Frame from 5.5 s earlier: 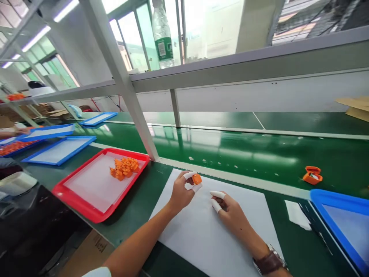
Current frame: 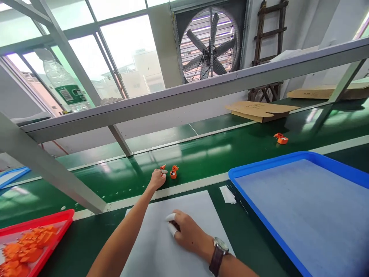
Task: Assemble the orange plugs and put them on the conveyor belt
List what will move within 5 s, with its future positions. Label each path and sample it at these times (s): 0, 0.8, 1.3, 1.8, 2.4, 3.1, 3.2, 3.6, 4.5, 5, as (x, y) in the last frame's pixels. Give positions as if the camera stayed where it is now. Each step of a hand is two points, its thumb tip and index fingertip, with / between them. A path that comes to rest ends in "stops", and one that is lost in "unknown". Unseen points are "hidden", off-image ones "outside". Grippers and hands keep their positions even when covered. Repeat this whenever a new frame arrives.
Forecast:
orange plug: (163, 169) (192, 194) (184, 195) (153, 231) (153, 233) (155, 236) (155, 236) (156, 238) (163, 237) (154, 236)
orange plug: (174, 172) (195, 208) (194, 213) stops
left hand: (165, 174)/(167, 176) (191, 213)/(198, 205) (182, 198)/(182, 194) (152, 241)/(155, 225) (149, 241)/(157, 229) (155, 237)/(157, 228) (154, 236)/(158, 229) (156, 237)/(157, 230) (158, 242)/(161, 230) (149, 247)/(149, 227)
right hand: (173, 226)/(165, 224) (173, 239)/(169, 239) (175, 241)/(170, 241) (165, 222)/(160, 226) (160, 235)/(160, 230) (163, 241)/(157, 235) (164, 241)/(157, 236) (165, 243)/(155, 239) (165, 238)/(163, 236) (161, 236)/(164, 230)

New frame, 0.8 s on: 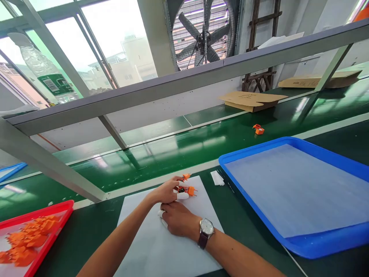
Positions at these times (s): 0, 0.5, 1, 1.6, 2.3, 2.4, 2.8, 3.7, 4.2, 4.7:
orange plug: (184, 178) (176, 180) (149, 211) (150, 214) (151, 216) (151, 216) (152, 217) (158, 217) (150, 216) (91, 246)
left hand: (183, 196)/(190, 188) (175, 182)/(175, 179) (149, 220)/(150, 206) (146, 221)/(153, 210) (151, 217)/(153, 210) (151, 217)/(154, 210) (152, 217)/(153, 211) (154, 221)/(156, 211) (146, 225)/(146, 209) (91, 253)/(88, 240)
right hand: (168, 218)/(165, 219) (170, 219)/(166, 220) (160, 204)/(155, 207) (155, 214)/(156, 211) (158, 220)/(153, 215) (160, 220)/(153, 215) (160, 221)/(151, 218) (160, 217)/(158, 215) (156, 215)/(159, 211) (154, 228)/(155, 219)

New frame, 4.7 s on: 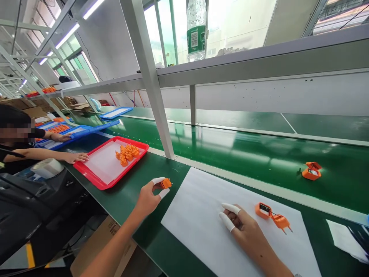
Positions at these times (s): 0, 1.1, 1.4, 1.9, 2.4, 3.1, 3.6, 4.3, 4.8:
orange plug: (165, 184) (184, 194) stops
blue tray with white liner: (86, 132) (86, 131) (87, 142) (89, 162) (109, 180) (122, 179) (125, 174) (130, 175) (130, 175)
orange plug: (311, 171) (311, 171) (311, 171) (311, 171) (311, 171) (311, 171) (311, 171) (311, 171) (272, 173)
left hand: (167, 190)/(165, 179) (63, 153)/(65, 158) unknown

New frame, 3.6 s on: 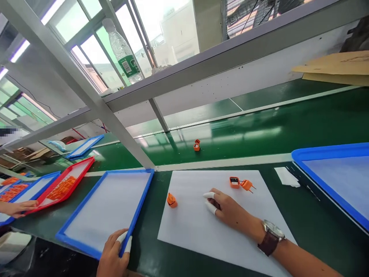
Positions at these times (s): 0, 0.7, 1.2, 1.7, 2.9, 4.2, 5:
orange plug: (172, 201) (172, 201) (172, 201) (172, 201) (202, 195) (204, 197) (203, 198)
orange plug: (197, 145) (197, 145) (228, 152) (223, 169) stops
left hand: (127, 251)/(130, 237) (188, 154)/(186, 147) (219, 158)/(219, 157) (215, 177)/(222, 165) (205, 202)/(204, 189) (205, 203)/(203, 190) (205, 203)/(208, 193)
right hand: (213, 204)/(205, 202) (213, 204)/(205, 198) (207, 204)/(208, 202) (208, 204)/(209, 203) (209, 197)/(205, 194) (211, 199)/(205, 192) (210, 201)/(205, 196)

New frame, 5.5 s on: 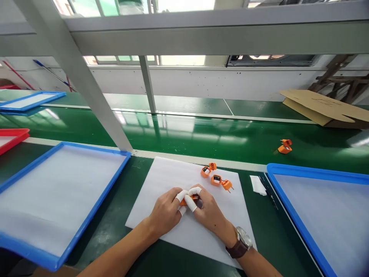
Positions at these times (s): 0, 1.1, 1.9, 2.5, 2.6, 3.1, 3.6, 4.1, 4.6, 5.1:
orange plug: (186, 200) (118, 158) (118, 155) stops
orange plug: (285, 146) (285, 146) (285, 146) (285, 146) (285, 146) (285, 146) (268, 138) (213, 183) (194, 187) (191, 189)
left hand: (180, 203)/(190, 194) (121, 167)/(111, 160) (134, 168)/(133, 158) (199, 172)/(214, 166) (202, 169)/(212, 166) (233, 149)/(229, 140) (231, 138)/(227, 136) (186, 182)/(187, 173) (181, 192)/(190, 183) (184, 189)/(188, 185)
right hand: (189, 197)/(188, 197) (186, 211)/(182, 194) (183, 212)/(181, 192) (182, 213)/(186, 196) (181, 211)/(186, 195) (180, 203)/(184, 195) (179, 201)/(184, 194) (203, 183)/(194, 177) (191, 191)/(190, 184) (191, 193)/(191, 186)

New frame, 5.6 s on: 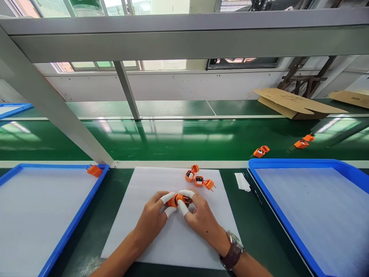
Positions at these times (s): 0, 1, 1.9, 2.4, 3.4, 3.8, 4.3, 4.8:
orange plug: (175, 200) (176, 201) (88, 171) (81, 177) (86, 173) stops
orange plug: (261, 152) (261, 152) (261, 152) (261, 152) (196, 148) (177, 182) (171, 193) (172, 199)
left hand: (173, 206)/(177, 194) (172, 205)/(178, 194) (94, 176)/(82, 166) (84, 183)/(75, 173) (211, 154)/(206, 149) (194, 199)/(196, 183) (167, 200)/(173, 188) (170, 198)/(171, 194)
right hand: (181, 202)/(177, 195) (179, 202)/(176, 198) (178, 206)/(173, 203) (179, 209)/(171, 204) (178, 210)/(175, 206) (190, 186)/(185, 195) (177, 200)/(177, 193) (178, 205)/(176, 197)

